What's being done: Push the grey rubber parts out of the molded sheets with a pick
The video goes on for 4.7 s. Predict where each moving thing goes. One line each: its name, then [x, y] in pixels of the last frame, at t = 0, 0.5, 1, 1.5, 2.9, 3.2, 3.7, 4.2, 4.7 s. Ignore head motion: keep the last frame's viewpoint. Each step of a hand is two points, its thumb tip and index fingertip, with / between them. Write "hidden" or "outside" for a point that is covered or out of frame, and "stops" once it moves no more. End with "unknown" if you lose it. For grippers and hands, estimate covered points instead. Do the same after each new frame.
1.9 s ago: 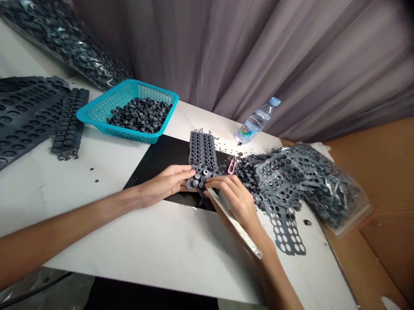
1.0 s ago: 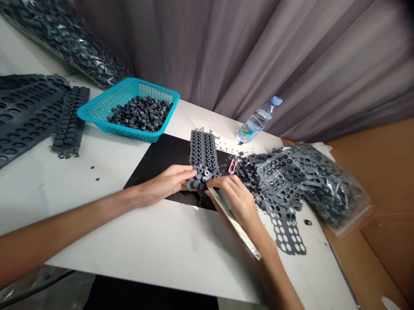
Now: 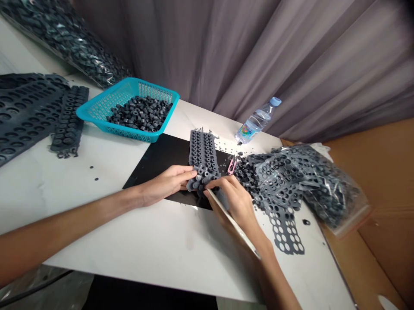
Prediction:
long flat metal pick: [234, 224] [234, 221] [231, 222] [242, 218] [238, 223] [238, 223] [248, 219] [239, 218] [233, 222]
left hand: [201, 172]/[209, 176] [202, 172]/[210, 176] [202, 174]/[209, 182] [200, 170]/[208, 174] [204, 179]/[218, 178] stops
right hand: [210, 191]/[209, 188] [210, 190]/[208, 187] [210, 187]/[206, 177] [217, 188]/[213, 184] [213, 190]/[211, 179] [215, 191]/[213, 179] [219, 193]/[215, 192] [216, 190]/[213, 183] [213, 191]/[208, 180]

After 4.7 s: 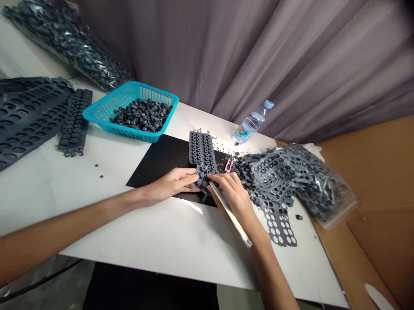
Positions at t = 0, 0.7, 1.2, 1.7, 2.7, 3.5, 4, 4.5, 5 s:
long flat metal pick: [230, 214] [250, 197] [231, 213] [229, 215] [224, 216] [232, 216] stops
left hand: [205, 176]/[214, 176] [204, 180]/[208, 186] [205, 176]/[213, 180] [203, 175]/[207, 185] [203, 176]/[211, 181] [203, 174]/[210, 181] [204, 175]/[207, 184] [204, 174]/[207, 186] [205, 176]/[206, 187]
right hand: [212, 187]/[207, 176] [240, 172]/[241, 169] [211, 186]/[209, 182] [207, 189]/[205, 183] [205, 186]/[203, 177] [210, 189]/[208, 184] stops

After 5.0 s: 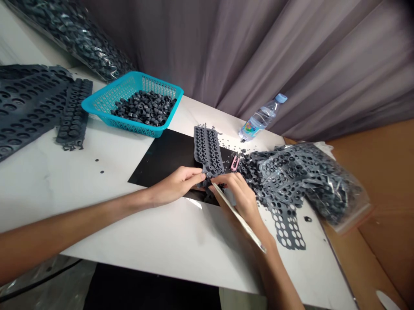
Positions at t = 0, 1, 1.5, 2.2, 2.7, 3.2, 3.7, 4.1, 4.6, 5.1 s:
long flat metal pick: [239, 217] [243, 212] [241, 216] [238, 216] [227, 218] [253, 202] [250, 214] [241, 221] [238, 221] [229, 224]
left hand: [211, 174]/[211, 186] [211, 174]/[217, 183] [212, 174]/[215, 184] [212, 174]/[214, 186] [213, 176]/[212, 188] [210, 174]/[214, 182] [207, 178]/[217, 177] [207, 177]/[218, 175] [211, 177]/[220, 178] [211, 178]/[216, 183]
right hand: [214, 187]/[212, 183] [219, 183]/[216, 174] [214, 188]/[213, 183] [213, 186]/[212, 179] [213, 182]/[211, 174] [240, 173]/[240, 167] [229, 181]/[229, 172] [213, 191]/[210, 185] [210, 190]/[210, 185] [210, 184]/[210, 175]

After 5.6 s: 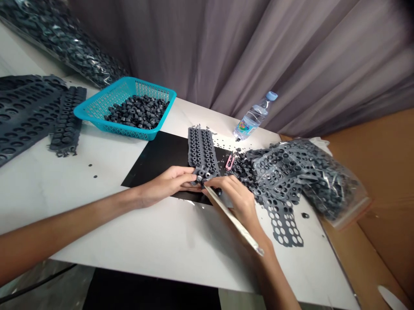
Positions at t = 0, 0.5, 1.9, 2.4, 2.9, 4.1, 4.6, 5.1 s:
long flat metal pick: [234, 220] [229, 220] [233, 222] [224, 225] [216, 221] [232, 220] [224, 225] [245, 208]
left hand: [202, 176]/[212, 176] [203, 177]/[212, 178] [203, 175]/[213, 178] [202, 176]/[208, 181] [205, 177]/[207, 184] [204, 176]/[209, 184] [204, 177]/[208, 185] [203, 176]/[210, 180]
right hand: [208, 191]/[206, 187] [205, 188]/[204, 181] [208, 190]/[204, 186] [204, 188]/[201, 177] [208, 183]/[206, 172] [207, 190]/[204, 183] [206, 186]/[203, 177] [230, 177]/[228, 167]

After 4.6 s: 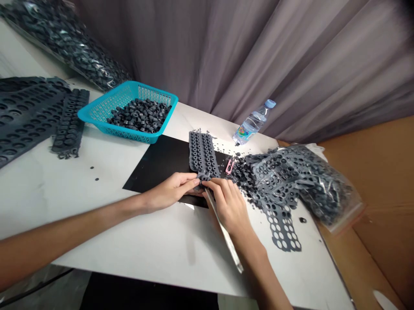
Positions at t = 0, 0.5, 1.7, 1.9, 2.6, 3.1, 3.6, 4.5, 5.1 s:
long flat metal pick: [224, 229] [245, 212] [228, 227] [225, 230] [245, 214] [247, 220] [239, 227] [247, 231] [242, 229]
left hand: [205, 181]/[208, 189] [203, 180]/[210, 184] [204, 182]/[214, 183] [204, 182]/[214, 183] [206, 190]/[209, 194] [207, 193]/[215, 182] [205, 188]/[209, 185] stops
right hand: [206, 190]/[203, 181] [230, 181]/[228, 171] [206, 193]/[206, 185] [205, 191]/[203, 182] [236, 179]/[236, 173] [223, 188]/[225, 179] [212, 196]/[210, 192] [217, 196]/[216, 196] [215, 197]/[211, 198]

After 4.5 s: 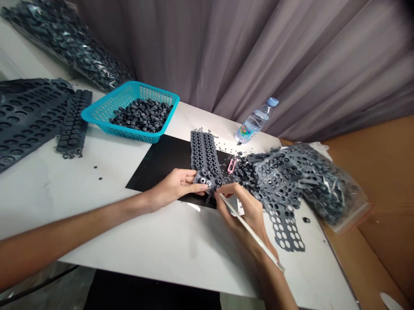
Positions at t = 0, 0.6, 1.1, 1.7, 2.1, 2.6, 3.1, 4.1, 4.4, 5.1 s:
long flat metal pick: [250, 231] [245, 229] [243, 228] [234, 230] [233, 225] [243, 226] [240, 228] [245, 225] [244, 225] [233, 232]
right hand: [220, 196]/[218, 195] [218, 197]/[214, 197] [217, 196]/[213, 194] [211, 192]/[209, 183] [217, 187]/[217, 177] [213, 193]/[209, 187] [215, 190]/[211, 184] [216, 197]/[212, 190] [215, 195]/[212, 190] [212, 191]/[209, 183]

